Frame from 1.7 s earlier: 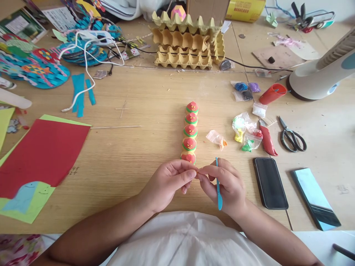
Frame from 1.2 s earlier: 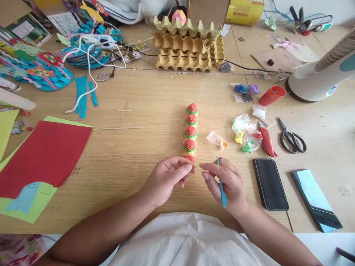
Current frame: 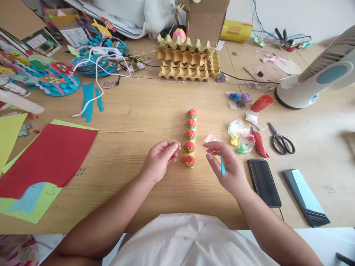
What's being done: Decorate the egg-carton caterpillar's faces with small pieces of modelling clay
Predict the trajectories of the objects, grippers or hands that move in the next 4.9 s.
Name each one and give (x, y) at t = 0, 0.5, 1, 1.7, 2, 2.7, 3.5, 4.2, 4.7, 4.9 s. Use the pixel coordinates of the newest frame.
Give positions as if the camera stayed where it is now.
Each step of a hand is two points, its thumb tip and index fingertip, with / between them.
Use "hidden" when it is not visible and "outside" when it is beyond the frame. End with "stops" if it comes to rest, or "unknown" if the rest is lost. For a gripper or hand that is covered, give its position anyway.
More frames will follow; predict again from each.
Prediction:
blue sculpting tool: (222, 159) (205, 155) (206, 156) (210, 158) stops
left hand: (179, 144)/(179, 146) (181, 145)/(180, 147) (182, 147)/(182, 148) (182, 148)/(181, 149) (181, 148)/(181, 149) (183, 153)/(186, 152) (182, 153)/(184, 152) (183, 153)/(188, 151) (183, 154)/(188, 150) (185, 153)/(185, 150)
right hand: (207, 154)/(205, 150) (202, 153)/(202, 152) (196, 153)/(203, 154) (195, 158)/(204, 159) (197, 158)/(207, 160) stops

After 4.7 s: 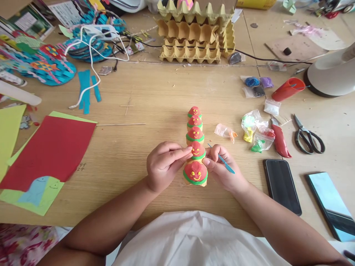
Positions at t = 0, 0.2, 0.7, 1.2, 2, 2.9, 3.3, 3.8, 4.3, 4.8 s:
blue sculpting tool: (223, 160) (223, 160) (223, 161) (223, 161) (222, 158) (225, 159) (229, 155) (222, 149) (222, 146) (219, 150)
left hand: (188, 153)/(195, 150) (191, 153)/(191, 150) (191, 153)/(189, 153) (192, 155)/(190, 153) (188, 146)/(196, 150) stops
right hand: (205, 160)/(216, 162) (205, 160)/(216, 162) (205, 161)/(215, 163) (204, 161)/(215, 163) (208, 154)/(212, 159) (209, 156)/(212, 161) (208, 154)/(214, 157) (200, 150)/(207, 152) (209, 142)/(209, 152) (203, 148)/(205, 157)

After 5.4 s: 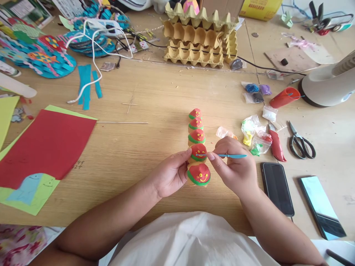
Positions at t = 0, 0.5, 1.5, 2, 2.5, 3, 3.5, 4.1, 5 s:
blue sculpting tool: (224, 155) (222, 155) (222, 157) (222, 157) (223, 157) (222, 157) (222, 157) (224, 156) (219, 140)
left hand: (190, 149)/(203, 151) (191, 149)/(203, 151) (193, 149)/(203, 151) (193, 148)/(203, 150) (193, 148)/(203, 150) (191, 150)/(202, 150) (190, 149)/(203, 151) (192, 148)/(202, 150) (187, 150)/(194, 143)
right hand: (207, 152)/(214, 161) (207, 151)/(215, 161) (207, 152)/(214, 162) (207, 152)/(214, 161) (207, 152)/(214, 162) (206, 153)/(212, 162) (207, 152)/(214, 161) (208, 152)/(215, 162) (215, 135)/(217, 142)

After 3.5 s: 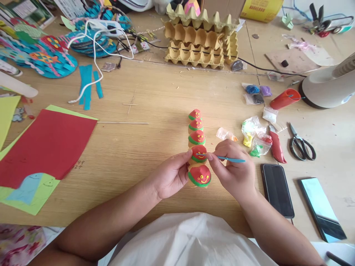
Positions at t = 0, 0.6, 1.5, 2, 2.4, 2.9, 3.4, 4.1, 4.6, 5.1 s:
blue sculpting tool: (222, 158) (224, 158) (219, 141) (263, 135) (238, 140) (235, 156) (228, 165) (227, 159) (226, 162) (221, 163)
small clear bag of orange clay: (226, 134) (226, 134) (226, 134) (226, 134) (225, 136) (210, 160) (205, 169) (207, 172) (205, 174) (206, 176)
left hand: (190, 150)/(203, 152) (192, 149)/(202, 151) (187, 151)/(194, 144) (184, 150)/(189, 141) (189, 154)/(195, 145) (196, 164)/(200, 158) (202, 169)/(206, 168) (201, 171)/(210, 171) (205, 175)/(214, 171) (208, 178)/(212, 175)
right hand: (208, 153)/(214, 162) (208, 153)/(215, 163) (215, 136)/(217, 143) (250, 124)/(236, 128) (229, 140)/(229, 131) (217, 164)/(215, 155) (209, 176)/(210, 166) (218, 169)/(218, 170) (213, 174)/(215, 175) (210, 176)/(214, 180)

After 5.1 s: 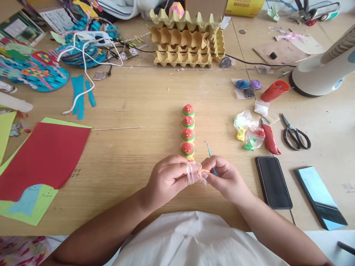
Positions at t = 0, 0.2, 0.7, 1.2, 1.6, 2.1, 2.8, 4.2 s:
blue sculpting tool: (211, 159) (210, 158) (207, 162) (214, 157) (217, 149) (220, 153) (220, 152) (226, 149)
small clear bag of orange clay: (196, 173) (196, 174) (195, 176) (199, 173) (206, 162) (206, 158) (205, 159) (215, 170)
left hand: (199, 175)/(202, 171) (201, 176)/(202, 173) (197, 178)/(204, 175) (196, 175)/(201, 174) (182, 159)/(188, 159) (179, 152)/(187, 158) (189, 166)/(188, 169) (197, 173)/(197, 172)
right hand: (201, 172)/(205, 176) (199, 174)/(204, 177) (203, 173)/(201, 173) (206, 166)/(207, 165) (214, 158)/(211, 156) (216, 156)/(213, 152) (217, 160)/(213, 152) (215, 158)/(216, 166)

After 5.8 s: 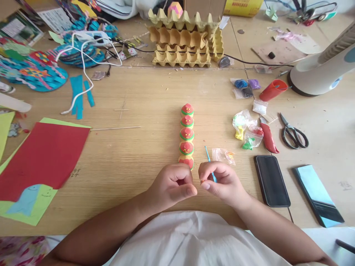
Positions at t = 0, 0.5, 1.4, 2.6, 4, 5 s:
red and green egg-carton caterpillar: (187, 134) (187, 134) (187, 134) (187, 136) (195, 149) (194, 149)
blue sculpting tool: (210, 163) (214, 159) (210, 157) (213, 144) (217, 149) (216, 147)
left hand: (200, 192)/(185, 195) (198, 186)/(188, 191) (189, 168)/(190, 161) (180, 146)/(180, 143) (190, 156)/(190, 152) (189, 154)/(190, 151)
right hand: (200, 185)/(203, 184) (208, 174)/(207, 176) (205, 172)/(204, 173) (201, 151)/(202, 154) (200, 163)/(203, 164) (204, 157)/(204, 157)

